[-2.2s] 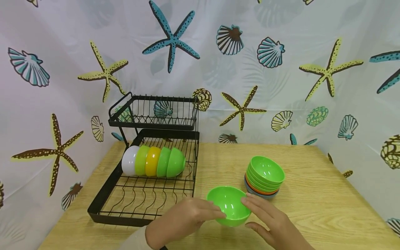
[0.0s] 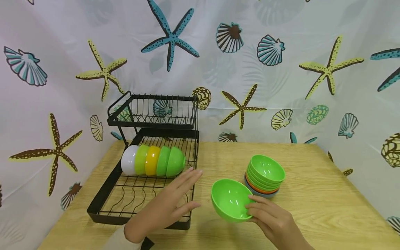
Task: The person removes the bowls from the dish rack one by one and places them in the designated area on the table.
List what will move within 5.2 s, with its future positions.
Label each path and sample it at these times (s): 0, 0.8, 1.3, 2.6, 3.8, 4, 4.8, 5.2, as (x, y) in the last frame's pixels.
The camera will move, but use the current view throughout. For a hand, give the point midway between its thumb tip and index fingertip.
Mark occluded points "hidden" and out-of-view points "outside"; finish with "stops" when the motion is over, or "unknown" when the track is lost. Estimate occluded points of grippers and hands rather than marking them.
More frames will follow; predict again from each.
green plastic bowl: (233, 201) (272, 158) (270, 164) stops
left hand: (202, 185) (189, 184) (187, 186) (191, 191) (183, 152) (181, 152) (176, 156) (176, 157)
right hand: (247, 212) (276, 172) (275, 175) (273, 178) (268, 193) (267, 194) (262, 196) (261, 198)

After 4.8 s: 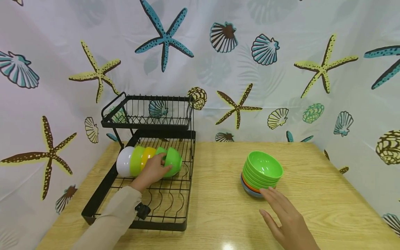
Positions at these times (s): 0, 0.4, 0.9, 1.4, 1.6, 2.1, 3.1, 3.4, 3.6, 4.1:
green plastic bowl: (173, 162) (173, 162) (172, 163) (173, 162) (173, 162) (172, 165) (179, 175) (185, 179) (189, 183) (206, 193)
left hand: (172, 157) (172, 158) (168, 158) (169, 158) (168, 156) (169, 159) (173, 172) (178, 180) (182, 186) (195, 201)
right hand: (258, 196) (256, 198) (254, 199) (252, 202) (251, 203) (251, 204) (250, 205) stops

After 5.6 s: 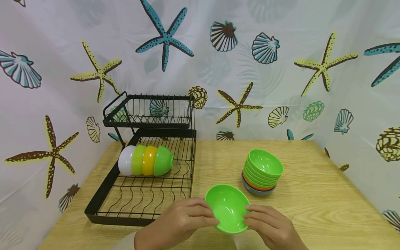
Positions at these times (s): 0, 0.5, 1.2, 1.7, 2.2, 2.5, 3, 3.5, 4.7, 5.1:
green plastic bowl: (227, 208) (228, 207) (243, 181) (265, 159) (271, 156) (269, 158) (267, 161) stops
left hand: (215, 217) (216, 216) (203, 200) (199, 199) (195, 200) (195, 201) (197, 200) (196, 200) (197, 183) (190, 166)
right hand: (245, 219) (245, 217) (255, 197) (271, 175) (275, 166) (274, 168) (273, 170) (273, 170) (257, 185) (251, 196)

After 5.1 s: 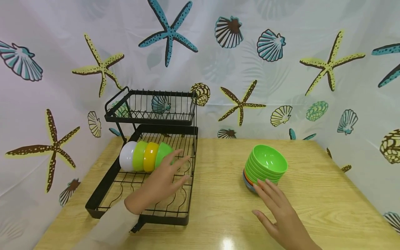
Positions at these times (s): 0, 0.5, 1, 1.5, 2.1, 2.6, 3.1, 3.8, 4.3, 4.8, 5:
green plastic bowl: (163, 154) (163, 154) (163, 154) (166, 156) (167, 156) (173, 156) (179, 158) (195, 181) (210, 197) (221, 207) (221, 205)
left hand: (192, 164) (177, 149) (168, 150) (165, 153) (166, 153) (172, 152) (177, 155) (189, 180) (200, 197) (207, 207) (208, 209)
right hand: (252, 195) (248, 198) (248, 200) (248, 202) (248, 201) (248, 202) (246, 201) (243, 197) (240, 196) (236, 208) (236, 212)

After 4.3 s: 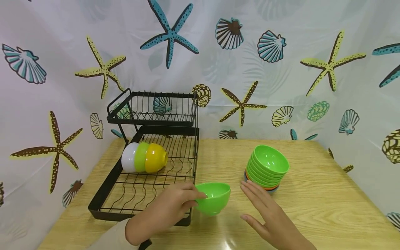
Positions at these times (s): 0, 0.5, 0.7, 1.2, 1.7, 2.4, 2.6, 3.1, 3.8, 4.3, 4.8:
green plastic bowl: (212, 198) (223, 207) (223, 205) (223, 204) (225, 203) (256, 166) (268, 157) (276, 156) (273, 159) stops
left hand: (202, 198) (209, 208) (210, 209) (211, 209) (213, 209) (198, 194) (197, 194) (193, 193) (193, 191) unknown
right hand: (242, 197) (237, 209) (238, 212) (239, 214) (240, 214) (267, 182) (275, 172) (281, 167) (277, 170) (276, 170) (264, 180)

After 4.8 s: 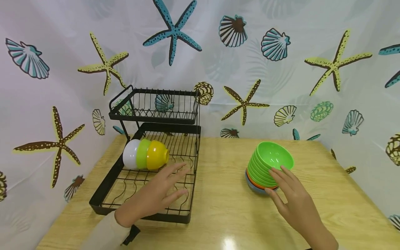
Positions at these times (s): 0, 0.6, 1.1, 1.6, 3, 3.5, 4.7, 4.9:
yellow plastic bowl: (157, 155) (157, 155) (158, 155) (159, 154) (163, 154) (167, 154) (174, 166) (178, 170)
left hand: (191, 176) (171, 143) (158, 144) (158, 148) (160, 149) (163, 150) (169, 163) (173, 168)
right hand: (265, 179) (258, 193) (257, 197) (255, 200) (251, 204) unknown

